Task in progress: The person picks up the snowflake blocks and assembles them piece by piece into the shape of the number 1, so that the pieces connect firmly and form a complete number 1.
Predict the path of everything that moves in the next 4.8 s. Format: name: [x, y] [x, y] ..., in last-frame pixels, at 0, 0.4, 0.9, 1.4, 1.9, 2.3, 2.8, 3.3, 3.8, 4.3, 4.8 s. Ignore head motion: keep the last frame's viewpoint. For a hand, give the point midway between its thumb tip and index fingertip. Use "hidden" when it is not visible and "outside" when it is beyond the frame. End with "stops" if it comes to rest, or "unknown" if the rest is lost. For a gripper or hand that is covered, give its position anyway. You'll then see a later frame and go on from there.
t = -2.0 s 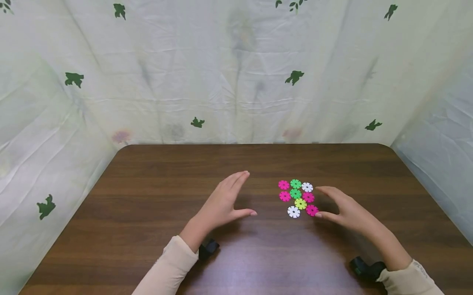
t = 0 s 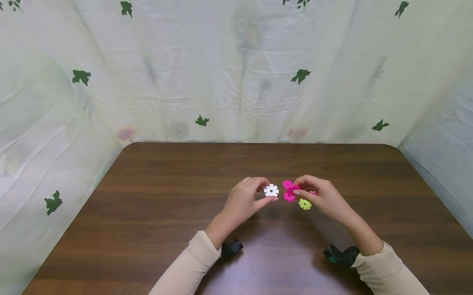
white snowflake block: [271, 191] [265, 194] [266, 195] [266, 195] [262, 201] [255, 193] [251, 191] [252, 192] [255, 196] [257, 201] [254, 202]
pink snowflake block: [294, 189] [279, 193] [278, 194] [277, 193] [272, 201] [265, 193] [261, 190] [262, 191] [265, 195] [266, 200] [263, 201]
yellow snowflake block: [305, 203] [305, 203] [305, 203] [305, 203] [305, 203] [305, 203] [303, 203] [304, 200] [282, 194] [276, 197] [273, 197]
left hand: [265, 194] [258, 197] [260, 196] [261, 197] [266, 202] [259, 195] [255, 191] [256, 192] [260, 196] [262, 201] [264, 200]
right hand: [286, 192] [272, 195] [271, 199] [269, 199] [267, 198] [289, 191] [295, 204] [295, 199] [275, 197] [269, 202] [271, 199]

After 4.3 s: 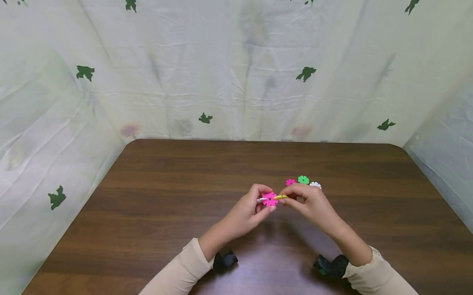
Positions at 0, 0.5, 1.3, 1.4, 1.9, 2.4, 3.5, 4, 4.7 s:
white snowflake block: [261, 200] [258, 202] [250, 199] [250, 198] [250, 199] [251, 204] [255, 210] hidden hidden
pink snowflake block: [270, 199] [267, 200] [255, 197] [255, 197] [255, 198] [256, 200] [260, 204] [258, 208] [245, 195]
yellow snowflake block: [280, 197] [278, 197] [266, 193] [266, 193] [267, 193] [268, 197] [272, 202] [266, 205] [253, 191]
pink snowflake block: [318, 196] [318, 196] [318, 196] [318, 196] [324, 197] [299, 188] [282, 197] [276, 201] [262, 187]
left hand: [266, 200] [268, 199] [262, 196] [261, 195] [261, 195] [263, 198] [268, 204] [269, 203] [256, 187]
right hand: [273, 201] [275, 199] [305, 193] [309, 195] [312, 198] [292, 189] [274, 202] [271, 201] [285, 195]

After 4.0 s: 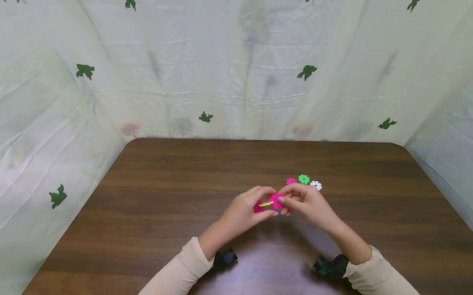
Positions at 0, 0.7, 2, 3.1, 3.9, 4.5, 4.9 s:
pink snowflake block: [259, 207] [245, 194] [254, 206] hidden hidden hidden hidden
yellow snowflake block: [266, 204] [253, 190] [259, 203] [257, 209] [248, 200] [249, 201] [252, 205]
pink snowflake block: [276, 201] [262, 186] [270, 201] [265, 205] [255, 196] [256, 197] [260, 199]
pink snowflake block: hidden [292, 194] [282, 198] [276, 201] [265, 193] [266, 194] [269, 197]
green snowflake block: [306, 189] [306, 189] [306, 189] [306, 189] [306, 189] [306, 193] [293, 191]
left hand: [269, 203] [256, 187] [266, 202] [269, 202] [259, 194] [260, 194] [263, 197]
right hand: [272, 200] [285, 194] [276, 202] [272, 202] [296, 186] [298, 193] [286, 192]

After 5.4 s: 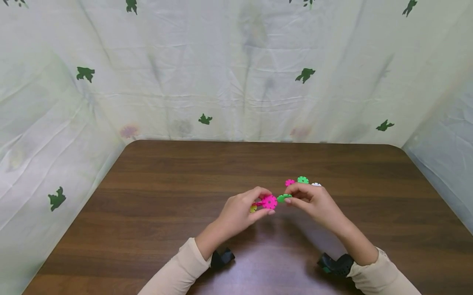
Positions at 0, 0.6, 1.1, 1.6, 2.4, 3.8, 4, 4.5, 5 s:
pink snowflake block: [270, 202] [269, 202] [264, 206] [257, 199] [257, 198] [263, 205] [262, 205] [257, 211] [249, 202]
green snowflake block: [284, 198] [279, 199] [275, 204] [268, 196] [267, 195] [274, 204] [273, 203] [264, 207] [257, 197]
white snowflake block: [316, 185] [316, 185] [316, 185] [316, 185] [319, 191] [285, 200] [284, 198] [276, 204] [268, 194]
right hand: [278, 201] [274, 203] [269, 203] [301, 179] [307, 190] [279, 205] [277, 203] [270, 204] [295, 179]

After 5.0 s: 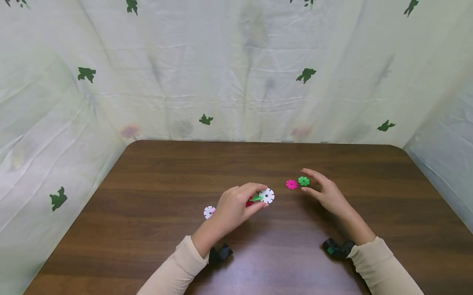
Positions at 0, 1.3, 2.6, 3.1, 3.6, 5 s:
white snowflake block: [209, 212] [210, 214] [212, 213] [213, 216] [204, 216] [198, 213]
pink snowflake block: hidden hidden [219, 212] [218, 212] [213, 212] [207, 208]
white snowflake block: [267, 196] [268, 198] [270, 204] [269, 203] [260, 204] [254, 195]
green snowflake block: [304, 181] [296, 193] [280, 202] [279, 201] [272, 201] [265, 191]
left hand: [261, 197] [261, 198] [266, 206] [267, 203] [266, 202] [258, 193]
right hand: [295, 180] [291, 192] [275, 206] [276, 203] [273, 199] [286, 191]

